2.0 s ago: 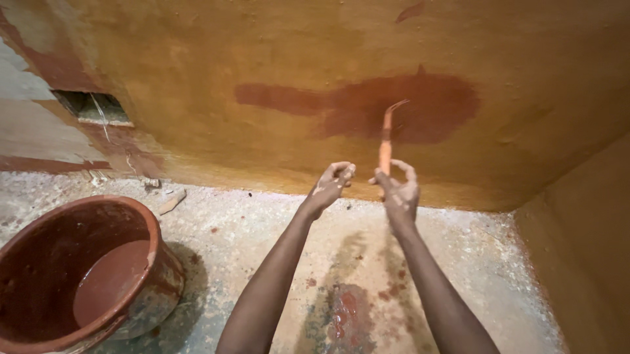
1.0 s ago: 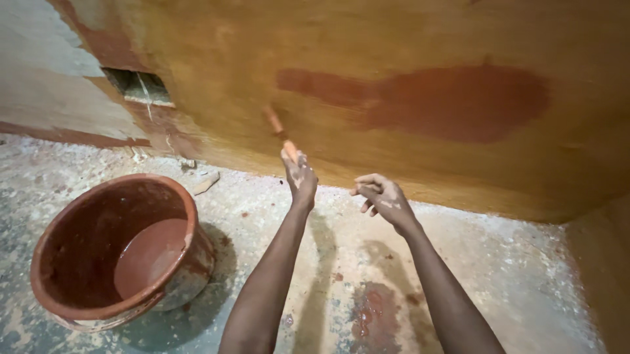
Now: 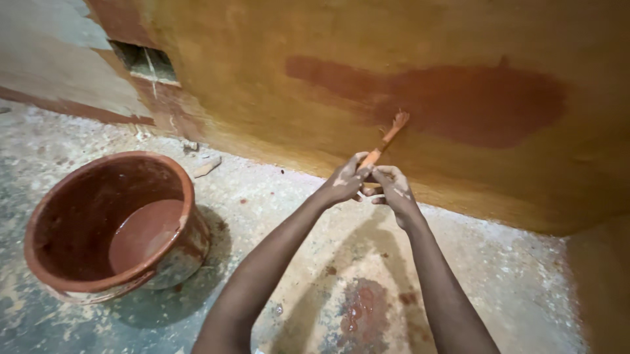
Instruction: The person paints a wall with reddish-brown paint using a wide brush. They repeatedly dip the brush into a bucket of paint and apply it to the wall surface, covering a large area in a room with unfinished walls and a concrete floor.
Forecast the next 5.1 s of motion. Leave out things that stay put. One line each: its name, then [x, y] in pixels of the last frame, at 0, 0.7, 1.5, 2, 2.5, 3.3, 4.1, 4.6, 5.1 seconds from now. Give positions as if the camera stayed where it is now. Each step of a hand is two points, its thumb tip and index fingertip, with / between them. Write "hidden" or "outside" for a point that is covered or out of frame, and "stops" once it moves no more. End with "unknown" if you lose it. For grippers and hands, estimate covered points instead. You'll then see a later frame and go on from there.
wide paintbrush with orange handle: [382, 146] [352, 149] [285, 141] [415, 152] [324, 132] [314, 129] [316, 130] [419, 139] [287, 125]
left hand: [371, 167]/[369, 153] [326, 160]/[323, 149] [270, 134]/[269, 129] [293, 141]/[292, 136] [289, 109]/[296, 97] [264, 132]/[287, 122] [255, 136]/[275, 126] [243, 135]/[262, 125] [243, 131]/[265, 123]
right hand: [377, 171]/[375, 173] [341, 167]/[347, 165] [280, 166]/[298, 145] [387, 171]/[420, 166] [315, 168]/[332, 136] [315, 173]/[329, 144] [312, 163]/[329, 155] [388, 159]/[414, 162] [297, 161]/[312, 144]

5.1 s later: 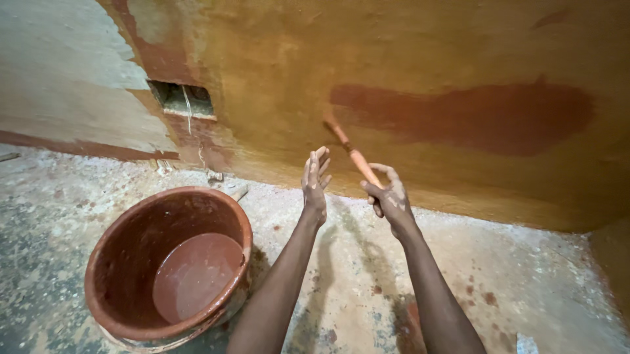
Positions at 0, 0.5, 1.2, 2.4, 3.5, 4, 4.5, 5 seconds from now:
wide paintbrush with orange handle: [349, 148] [494, 141] [453, 122] [473, 135] [554, 165] [400, 148] [522, 149] [377, 145]
left hand: [311, 157]/[322, 148] [311, 156]/[324, 147] [341, 145]/[360, 136] [318, 147]/[342, 138] [318, 151]/[342, 143] [355, 157]/[379, 154] [340, 160]/[365, 157] [336, 159]/[358, 156]
right hand: [365, 182]/[373, 165] [463, 173]/[488, 165] [474, 160]/[467, 152] [470, 173]/[485, 162] [545, 194]/[560, 193] [441, 179]/[434, 170] [520, 197]/[513, 183] [406, 182]/[406, 171]

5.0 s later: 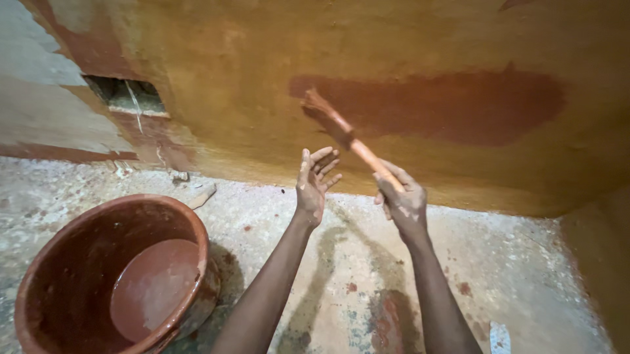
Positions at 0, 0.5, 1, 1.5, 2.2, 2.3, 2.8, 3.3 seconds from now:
wide paintbrush with orange handle: [348, 138] [530, 135] [374, 140] [495, 136] [452, 134] [478, 148] [299, 127] [510, 135]
left hand: [304, 155]/[329, 149] [298, 153]/[324, 147] [295, 153]/[322, 146] [281, 148]/[309, 142] [293, 146]/[312, 145] [294, 148]/[312, 147] [279, 147]/[279, 142] [270, 147]/[275, 138]
right hand: [379, 178]/[379, 164] [516, 172]/[527, 165] [404, 176]/[402, 163] [488, 176]/[495, 167] [464, 172]/[469, 165] [476, 176]/[478, 172] [330, 160]/[327, 149] [513, 165]/[509, 156]

